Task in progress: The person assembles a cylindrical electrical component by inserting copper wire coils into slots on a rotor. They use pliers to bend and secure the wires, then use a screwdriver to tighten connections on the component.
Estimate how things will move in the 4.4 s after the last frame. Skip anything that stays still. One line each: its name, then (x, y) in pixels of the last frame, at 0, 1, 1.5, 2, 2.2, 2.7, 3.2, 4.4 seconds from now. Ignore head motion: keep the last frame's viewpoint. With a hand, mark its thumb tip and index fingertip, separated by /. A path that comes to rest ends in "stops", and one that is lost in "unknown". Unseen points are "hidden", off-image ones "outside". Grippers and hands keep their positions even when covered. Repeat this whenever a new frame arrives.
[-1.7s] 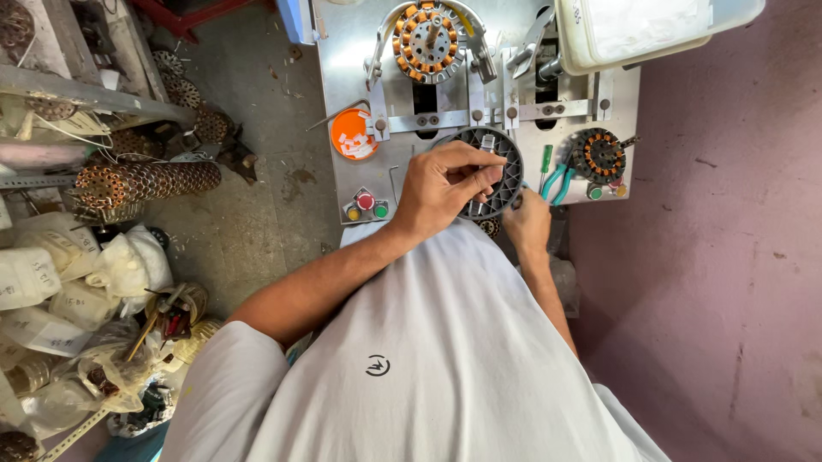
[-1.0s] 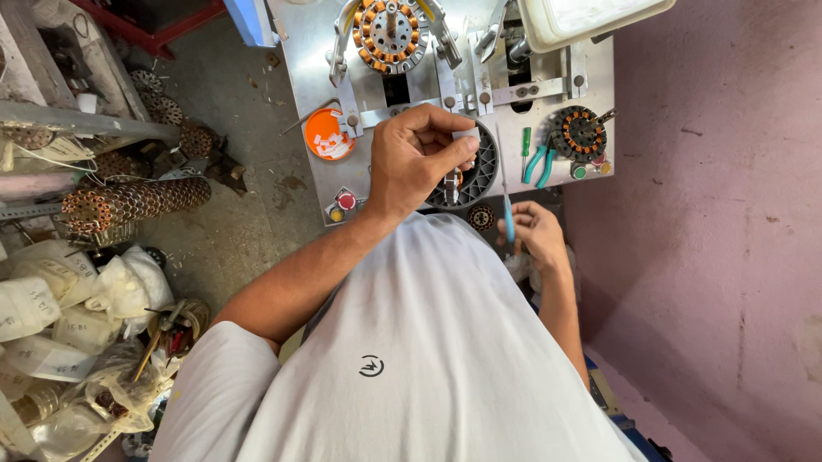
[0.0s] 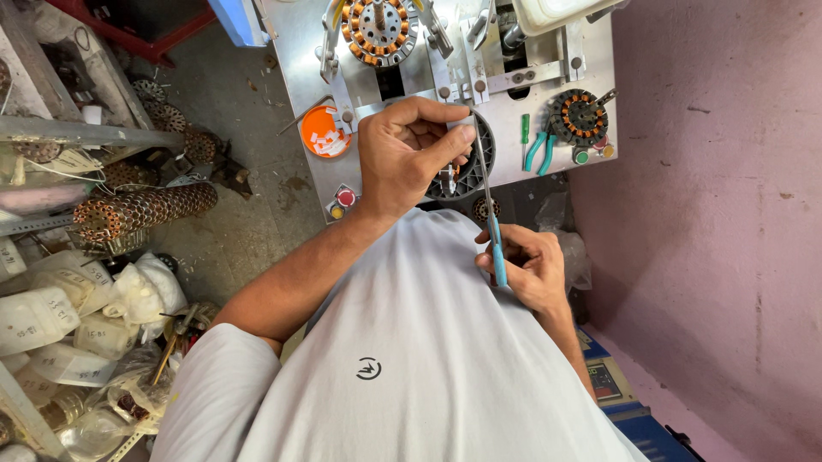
blue-handled scissors: (491, 213) (525, 181) (503, 131) (522, 101) stops
copper-wound stator with white slot liners: (448, 169) (448, 169) (448, 169) (448, 169) (448, 169) (448, 169) (478, 151) (478, 153)
small white insulation paper piece: (462, 122) (462, 122) (480, 150) (495, 174) (496, 179) (488, 174) (485, 133) hidden
left hand: (468, 129)/(467, 116) (469, 133)/(466, 117) (481, 173)/(467, 170) (497, 185)/(493, 171) (489, 179)/(488, 170) (482, 180)/(479, 173) (483, 204)/(480, 111) (479, 198)/(491, 133)
right hand: (478, 260)/(482, 241) (500, 217)/(509, 204) (506, 161)/(507, 155) (499, 179)/(504, 174) (502, 187)/(506, 180) (492, 178)/(498, 166) (491, 138)/(495, 125) (490, 172)/(498, 154)

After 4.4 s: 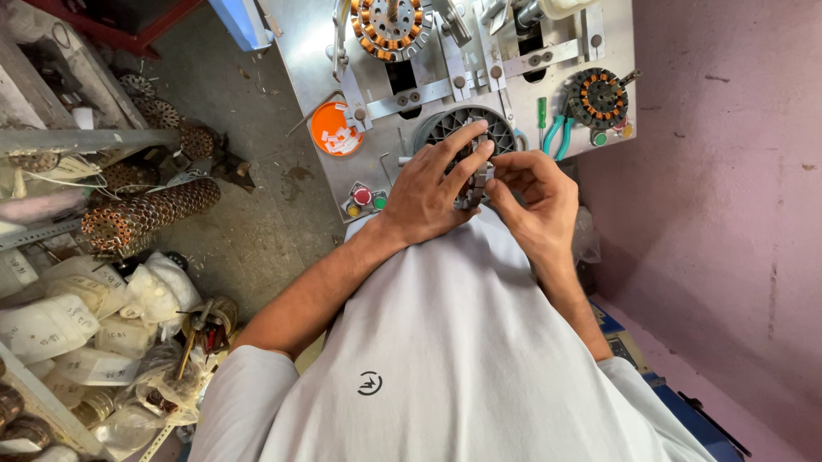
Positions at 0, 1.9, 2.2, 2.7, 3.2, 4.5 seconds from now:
black copper-wound stator with shaft: (597, 98) (597, 98) (597, 98) (597, 98) (587, 106) (474, 151)
right hand: (489, 181)/(497, 162) (298, 169)/(294, 125) (178, 310)/(207, 286) (551, 128)/(564, 99) (615, 87)/(624, 86) (500, 148)/(497, 137)

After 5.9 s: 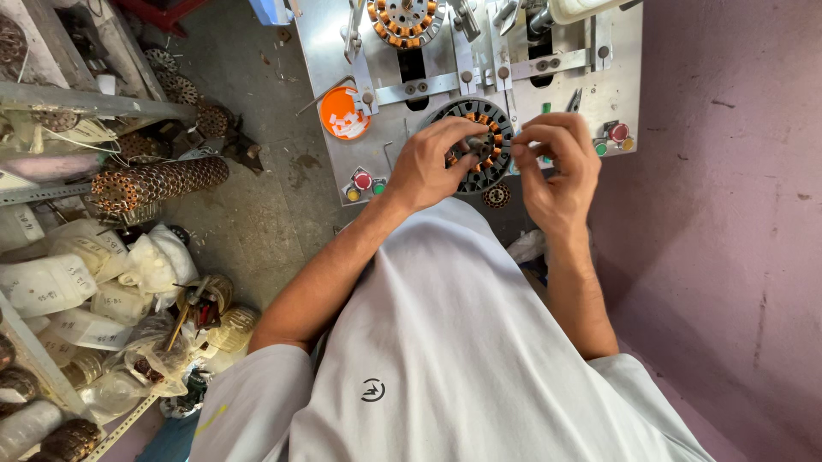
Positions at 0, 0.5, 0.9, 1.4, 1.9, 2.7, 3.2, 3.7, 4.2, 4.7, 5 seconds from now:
black copper-wound stator with shaft: (473, 146) (479, 142) (515, 159) (515, 184) (510, 171) (489, 160) (507, 144) (492, 129) (494, 152) stops
left hand: (473, 159)/(482, 127) (499, 165)/(493, 135) (483, 183)/(485, 171) (456, 201)/(467, 196) (394, 160)/(394, 153) (471, 163)/(475, 136) (376, 160)/(372, 156) (482, 153)/(484, 152) (460, 150)/(457, 155) (492, 171)/(496, 162) (491, 126)/(476, 125)
right hand: (523, 141)/(525, 136) (646, 311)/(672, 312) (604, 153)/(613, 110) (542, 246)/(513, 120) (481, 225)/(523, 150) (469, 208)/(488, 131) (468, 184)/(466, 175) (527, 173)/(538, 173) (503, 175)/(512, 171) (528, 165)/(542, 156) (517, 161)/(512, 142)

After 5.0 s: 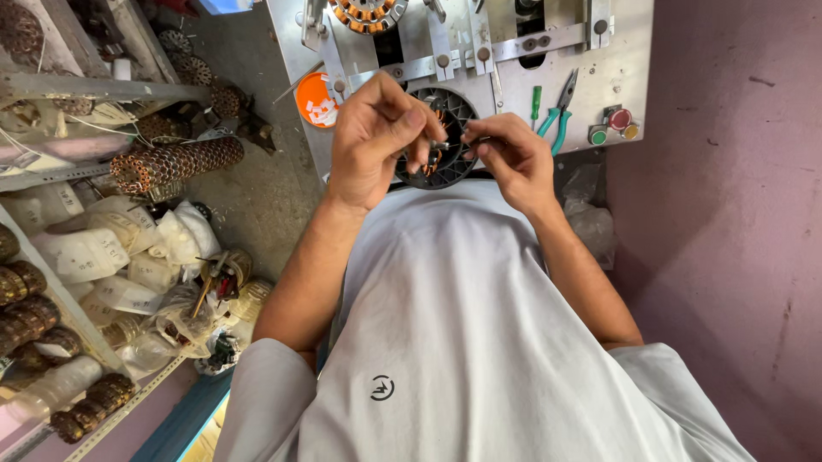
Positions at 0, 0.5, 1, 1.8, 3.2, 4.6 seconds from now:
black copper-wound stator with shaft: (428, 145) (410, 133) (404, 132) (402, 133) (406, 142) hidden
left hand: (422, 114)/(410, 114) (424, 161)/(425, 142) (416, 161)/(415, 153) (418, 160)/(414, 158) (425, 166)/(418, 166) (422, 160)/(424, 156)
right hand: (481, 147)/(475, 128) (481, 137)/(489, 129) (487, 143)/(498, 136) (440, 169)/(439, 163) (452, 172)/(454, 168) (473, 159)/(476, 151)

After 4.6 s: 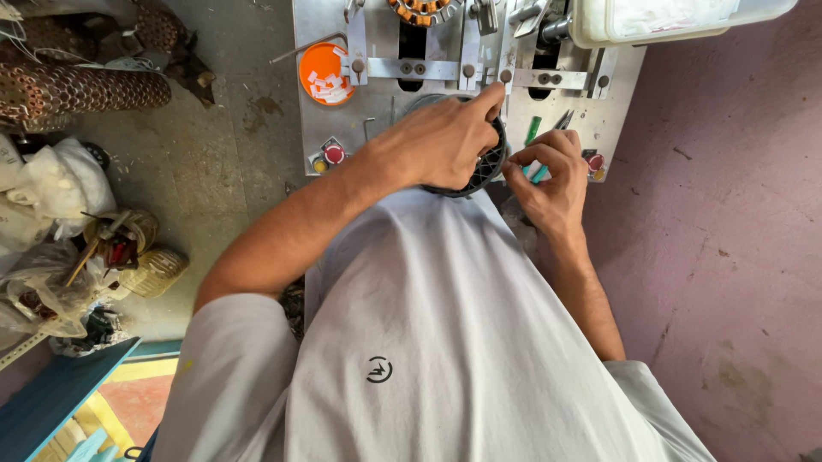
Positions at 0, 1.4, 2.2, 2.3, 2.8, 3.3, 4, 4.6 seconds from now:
black copper-wound stator with shaft: hidden (470, 143) (492, 141) (493, 139) (497, 129) (485, 136) (493, 157) (457, 141)
left hand: (466, 159)/(468, 155) (446, 143)/(439, 136) (365, 164)/(359, 162) (370, 152)/(364, 151) (461, 143)/(468, 137) (450, 137)/(454, 140) (506, 128)/(499, 131) (452, 159)/(458, 148)
right hand: (509, 168)/(514, 161) (496, 150)/(515, 144) (465, 169)/(499, 147) (449, 173)/(454, 149) (499, 164)/(503, 161) (507, 148)/(512, 147) (548, 164)/(563, 159) (528, 159)/(535, 147)

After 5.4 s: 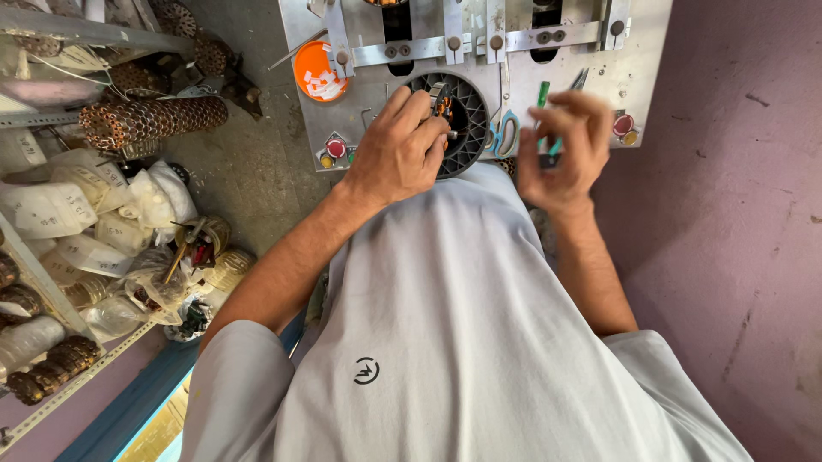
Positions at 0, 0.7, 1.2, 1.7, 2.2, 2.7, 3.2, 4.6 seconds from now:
right hand: (522, 124)/(526, 111) (467, 134)/(463, 126) (464, 133)/(466, 129) (462, 143)/(463, 136) (470, 132)/(476, 129) (472, 145)/(476, 143) (471, 151)/(474, 149) (475, 153)/(481, 150)

